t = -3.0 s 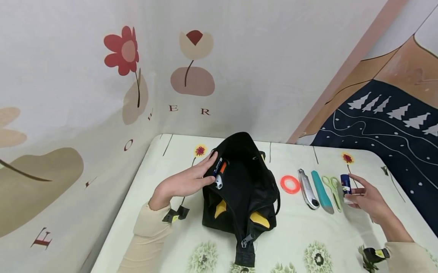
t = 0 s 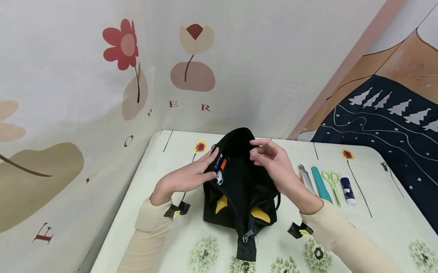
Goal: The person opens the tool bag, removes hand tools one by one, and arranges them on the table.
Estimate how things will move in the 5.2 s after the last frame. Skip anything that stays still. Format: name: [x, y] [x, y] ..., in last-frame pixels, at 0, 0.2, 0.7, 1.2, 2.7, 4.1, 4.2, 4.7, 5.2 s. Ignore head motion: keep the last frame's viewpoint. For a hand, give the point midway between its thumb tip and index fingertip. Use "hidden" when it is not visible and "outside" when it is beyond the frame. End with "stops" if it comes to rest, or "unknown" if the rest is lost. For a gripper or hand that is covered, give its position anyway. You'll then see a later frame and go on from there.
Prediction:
black and orange utility knife: [222, 169] [222, 169] [222, 169] [222, 169] [219, 172] [225, 166] [225, 166] [229, 167] [233, 164]
right hand: [246, 149] [235, 148] [221, 153] [221, 159] [212, 168] [218, 167] [219, 166] [224, 159] [225, 154]

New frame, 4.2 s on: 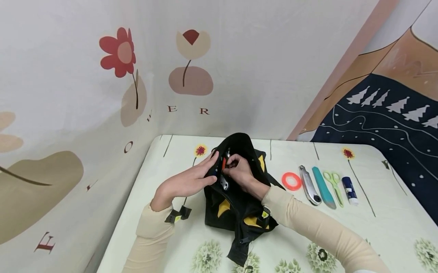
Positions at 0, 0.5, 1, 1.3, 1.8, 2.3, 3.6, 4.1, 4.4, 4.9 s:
black and orange utility knife: [225, 169] [229, 170] [233, 166] [235, 168] [244, 160] [259, 158] [314, 162] [335, 166] [343, 171] [353, 176]
right hand: [219, 169] [224, 162] [225, 157] [227, 157] [236, 149] [252, 147] [309, 150] [329, 154] [338, 159] [349, 166]

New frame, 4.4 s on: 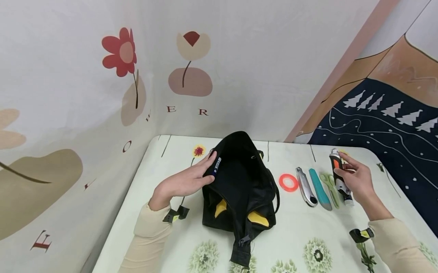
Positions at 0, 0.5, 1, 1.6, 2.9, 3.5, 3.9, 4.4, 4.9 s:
black and orange utility knife: [339, 172] [348, 178] [358, 185] [357, 190] stops
right hand: [335, 161] [345, 168] [354, 175] [353, 181] [360, 183] [332, 154] [301, 149] [250, 157] [226, 167]

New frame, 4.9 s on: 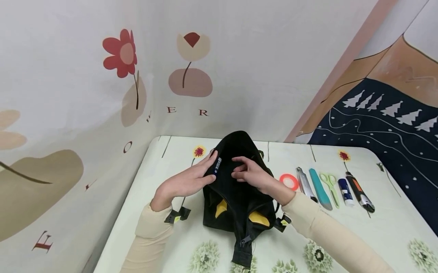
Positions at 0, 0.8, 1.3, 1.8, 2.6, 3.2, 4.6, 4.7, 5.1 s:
blue glue stick with white base: [217, 165] [229, 172] [235, 171] [236, 173] [233, 172] [232, 167] [313, 157] [318, 158] [346, 162]
right hand: [226, 167] [230, 171] [228, 168] [228, 170] [227, 170] [225, 163] [308, 150] [313, 150] [341, 155]

